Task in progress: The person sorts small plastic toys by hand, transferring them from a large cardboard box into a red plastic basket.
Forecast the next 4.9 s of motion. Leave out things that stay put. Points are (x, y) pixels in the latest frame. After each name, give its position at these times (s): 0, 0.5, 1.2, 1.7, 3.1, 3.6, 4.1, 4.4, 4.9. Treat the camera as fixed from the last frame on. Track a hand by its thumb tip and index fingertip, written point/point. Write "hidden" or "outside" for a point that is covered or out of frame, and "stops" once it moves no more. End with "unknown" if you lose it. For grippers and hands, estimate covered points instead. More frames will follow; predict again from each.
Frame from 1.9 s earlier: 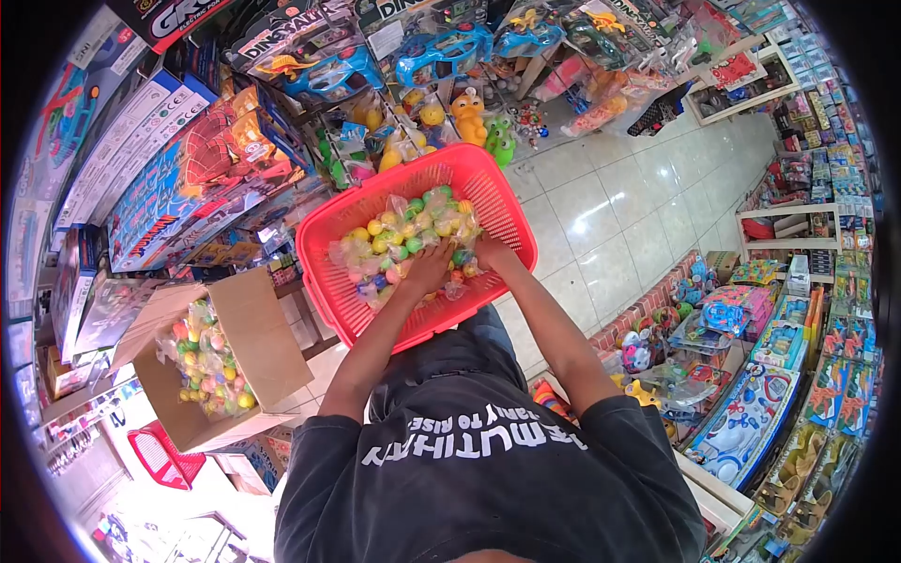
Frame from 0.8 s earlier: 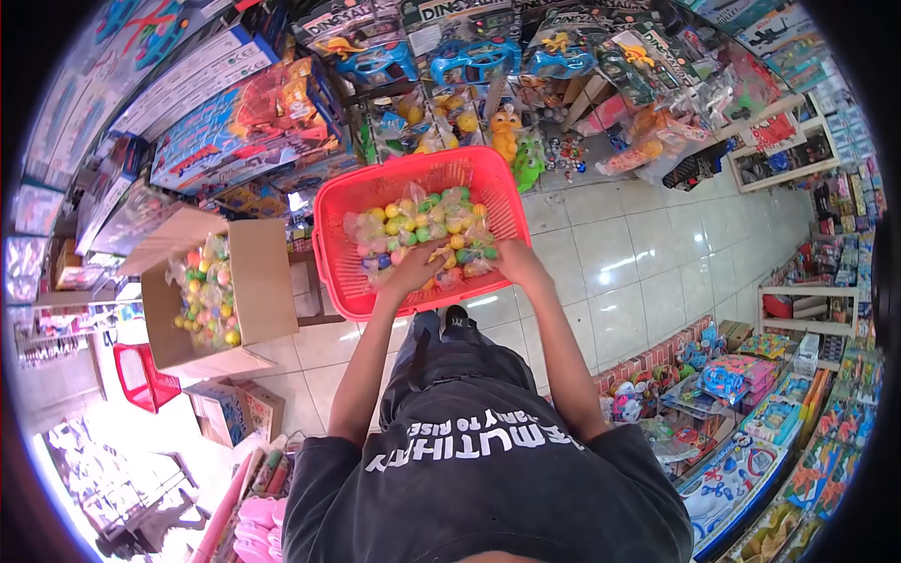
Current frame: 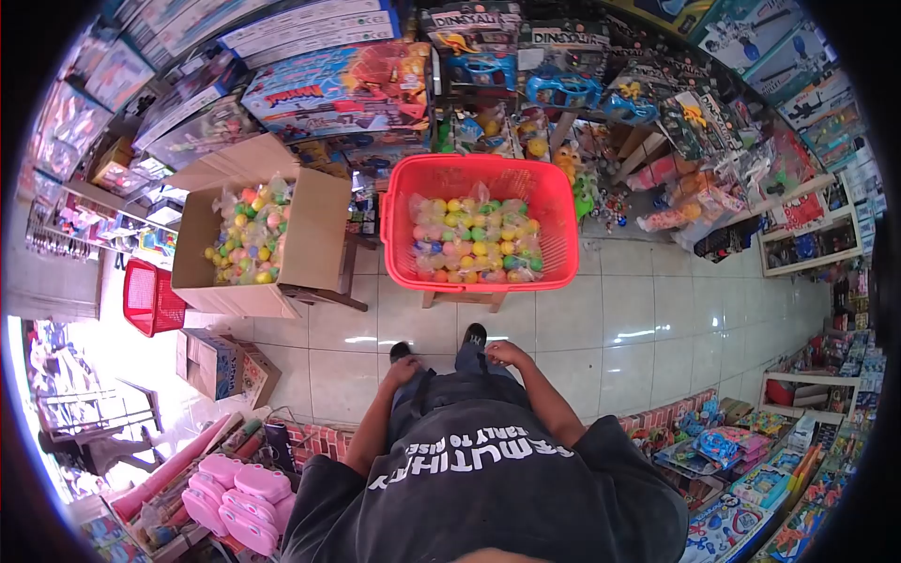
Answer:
bagged green and yellow toy: hidden hidden hidden hidden (225, 255) (222, 258) (217, 252) (210, 243) (206, 237)
left hand: (420, 364)/(420, 360) (360, 380)/(364, 381) (278, 361)/(281, 355) (216, 261)/(219, 253) (227, 259)/(222, 238) (226, 257)/(232, 252) (213, 247)/(221, 245) (204, 235)/(215, 237) (202, 232)/(210, 228)
right hand: (485, 349)/(485, 351) (440, 354)/(441, 355) (305, 332)/(313, 334) (255, 252)/(260, 247) (230, 252)/(238, 246) (215, 245)/(218, 241) (241, 204)/(234, 193) (249, 204)/(244, 195) (230, 204)/(232, 195)

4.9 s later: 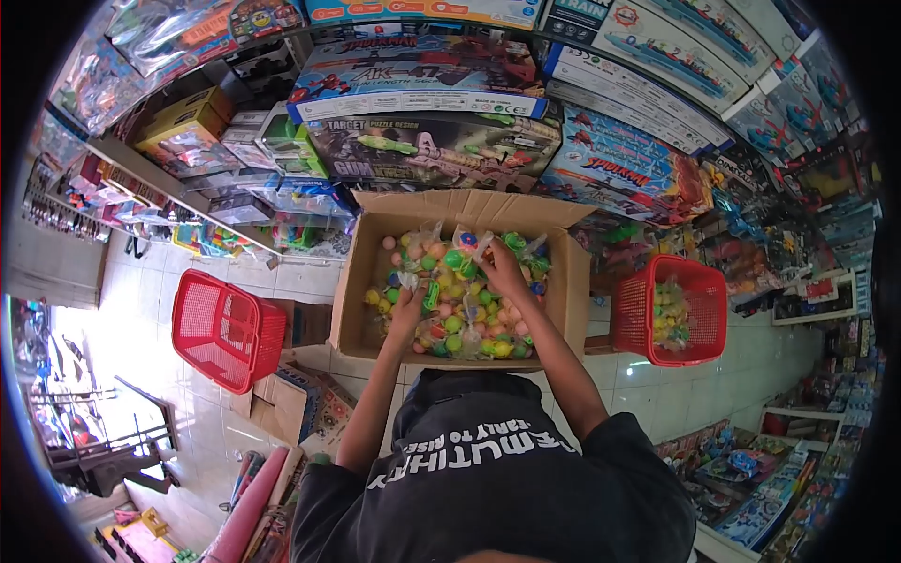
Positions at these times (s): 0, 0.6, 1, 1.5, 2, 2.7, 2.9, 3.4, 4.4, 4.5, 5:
bagged green and yellow toy: (427, 293) (454, 308) (524, 321) (619, 374) (657, 392) (690, 336) (686, 326) (683, 323) (677, 328) stops
bagged orange and blue toy: (470, 243) (503, 295) (554, 337) (636, 387) (664, 401) (708, 334) (692, 335) (670, 344) (676, 344) (675, 342) (668, 344)
left hand: (423, 286)/(427, 279) (454, 302)/(459, 294) (542, 329)/(550, 326) (631, 381)/(632, 375) (667, 395)/(663, 386) (696, 330)/(693, 332) (692, 321)/(690, 322) (689, 316)/(686, 317) (683, 319)/(677, 321) stops
right hand: (478, 257)/(482, 246) (506, 302)/(509, 286) (564, 344)/(562, 326) (641, 401)/(645, 384) (674, 409)/(671, 404) (716, 341)/(720, 331) (701, 337)/(701, 327) (676, 344)/(673, 339) (681, 342)/(680, 340) (680, 343)/(679, 339) (674, 351)/(668, 345)

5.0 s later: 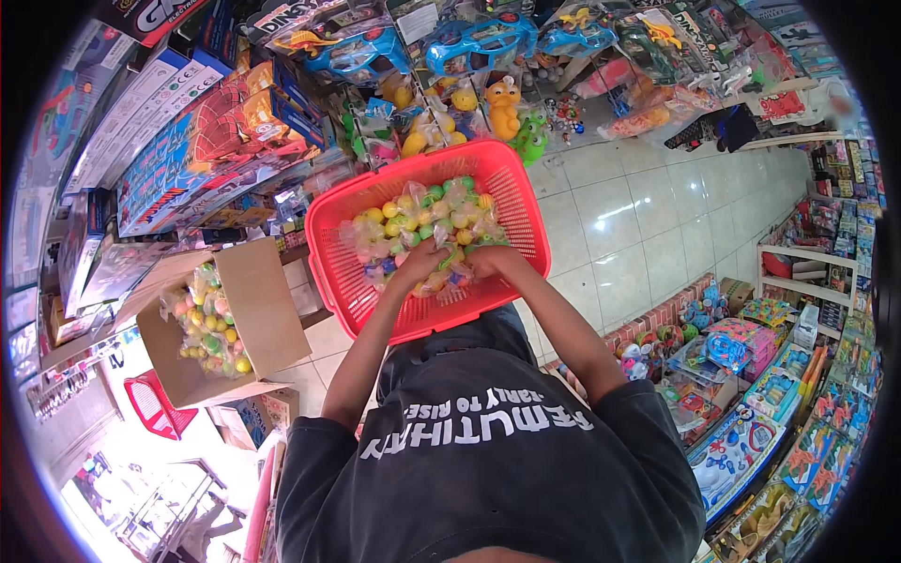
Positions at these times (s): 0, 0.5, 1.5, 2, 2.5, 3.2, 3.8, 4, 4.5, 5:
bagged green and yellow toy: (449, 260) (468, 254) (460, 260) (459, 267) hidden hidden hidden hidden hidden hidden
left hand: (451, 250)/(451, 239) (469, 264)/(472, 243) (457, 287)/(452, 257) (454, 290)/(442, 257) (431, 363)/(429, 352) (417, 413)/(419, 410) (396, 421)/(398, 418) (340, 426)/(340, 422) (210, 405)/(206, 400) (200, 384)/(197, 376)
right hand: (477, 281)/(472, 271) (484, 260)/(478, 247) (478, 278)/(457, 243) (476, 273)/(463, 247) (505, 339)/(506, 337) (455, 331)/(460, 322) (371, 371)/(373, 365) (325, 403)/(330, 393) (234, 375)/(233, 366) (243, 368)/(232, 358)

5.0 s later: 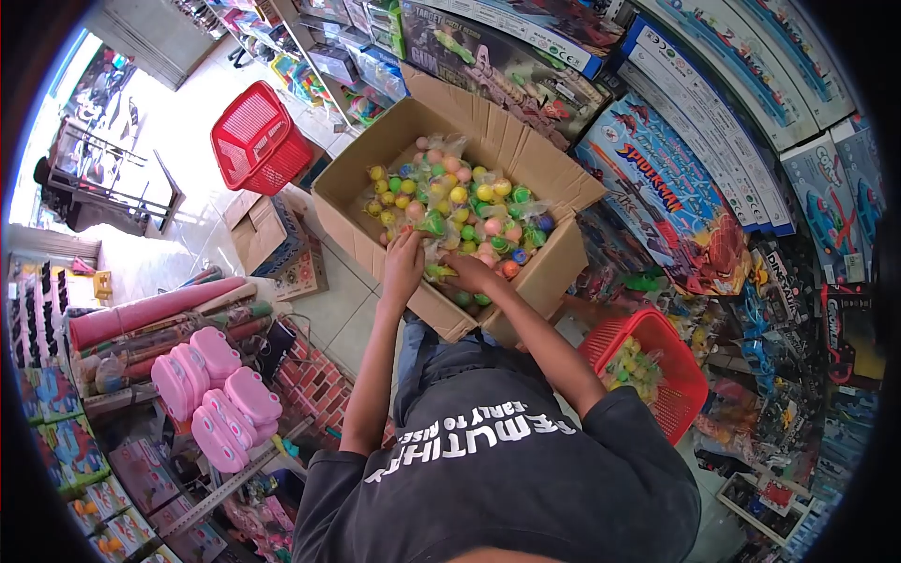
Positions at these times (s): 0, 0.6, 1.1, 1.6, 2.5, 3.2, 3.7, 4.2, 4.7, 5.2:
bagged yellow toy: (438, 267) (461, 247) (432, 242) (432, 241) (449, 350) (550, 427) (646, 418) (652, 406) (650, 409) (659, 412)
bagged green ball toy: hidden (483, 296) (483, 296) (467, 299) (476, 344) (562, 433) (652, 430) (642, 418) (623, 424) (627, 426)
left hand: (420, 244)/(427, 235) (450, 244)/(442, 232) (421, 233)/(419, 224) (419, 231)/(416, 223) (449, 333)/(452, 316) (557, 432)/(564, 414) (645, 425)/(645, 410) (651, 408)/(652, 395) (650, 412)/(649, 396) (650, 419)/(661, 399)
right hand: (444, 281)/(440, 260) (473, 233)/(461, 238) (451, 280)/(445, 266) (459, 293)/(455, 278) (489, 347)/(493, 335) (569, 442)/(572, 435) (651, 437)/(652, 434) (648, 421)/(651, 415) (629, 432)/(627, 429) (658, 420)/(665, 403)

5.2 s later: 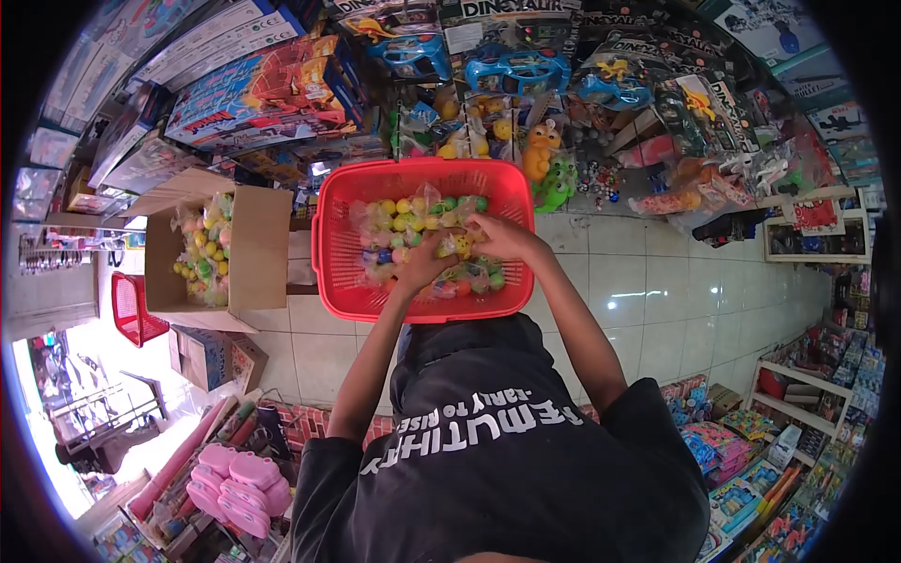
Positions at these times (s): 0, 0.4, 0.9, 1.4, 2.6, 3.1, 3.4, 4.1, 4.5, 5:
bagged yellow toy: (456, 245) (469, 244) (474, 267) (471, 271) (463, 257) hidden hidden hidden hidden hidden
left hand: (458, 261)/(453, 230) (474, 259)/(468, 231) (463, 272)/(475, 259) (458, 281)/(473, 263) (451, 263)/(453, 248) (409, 348)/(417, 347) (376, 365)/(378, 364) (307, 392)/(309, 390) (240, 364)/(240, 358) (173, 289)/(173, 282)
right hand: (476, 253)/(471, 228) (484, 257)/(477, 227) (493, 267)/(486, 258) (485, 263)/(482, 258) (492, 265)/(483, 251) (511, 341)/(509, 343) (463, 333)/(467, 333) (334, 353)/(339, 345) (239, 337)/(244, 341) (220, 286)/(221, 278)

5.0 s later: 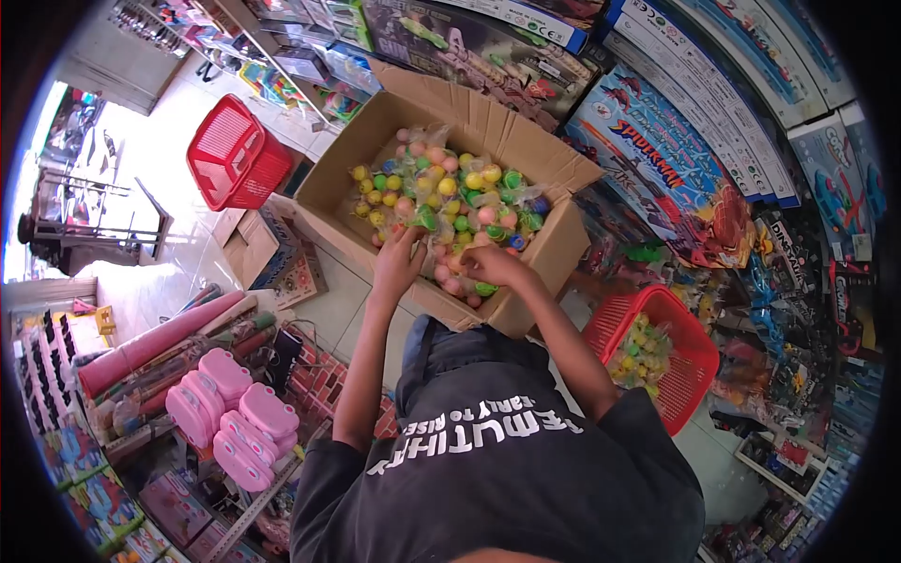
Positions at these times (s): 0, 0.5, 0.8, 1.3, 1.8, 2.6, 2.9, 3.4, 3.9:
bagged peach ball toy: hidden (443, 263) (443, 262) (457, 260) (459, 236) (430, 210) (433, 204) (481, 226) (548, 311)
bagged peach and green toy: hidden hidden hidden hidden (474, 276) (447, 275) (459, 276) (481, 276) (565, 368)
left hand: (421, 241)/(424, 231) (432, 242)/(429, 238) (436, 252)/(436, 248) (438, 258)/(442, 248) (446, 248)/(453, 229) (417, 215)/(421, 198) (419, 212)/(422, 198) (471, 241)/(483, 239) (547, 338)/(560, 327)
right hand: (467, 273)/(467, 261) (449, 258)/(451, 259) (454, 255)/(454, 253) (462, 271)/(469, 248) (468, 224)/(465, 227) (438, 285)/(444, 275) (459, 277)/(461, 274) (483, 287)/(485, 273) (559, 382)/(582, 360)

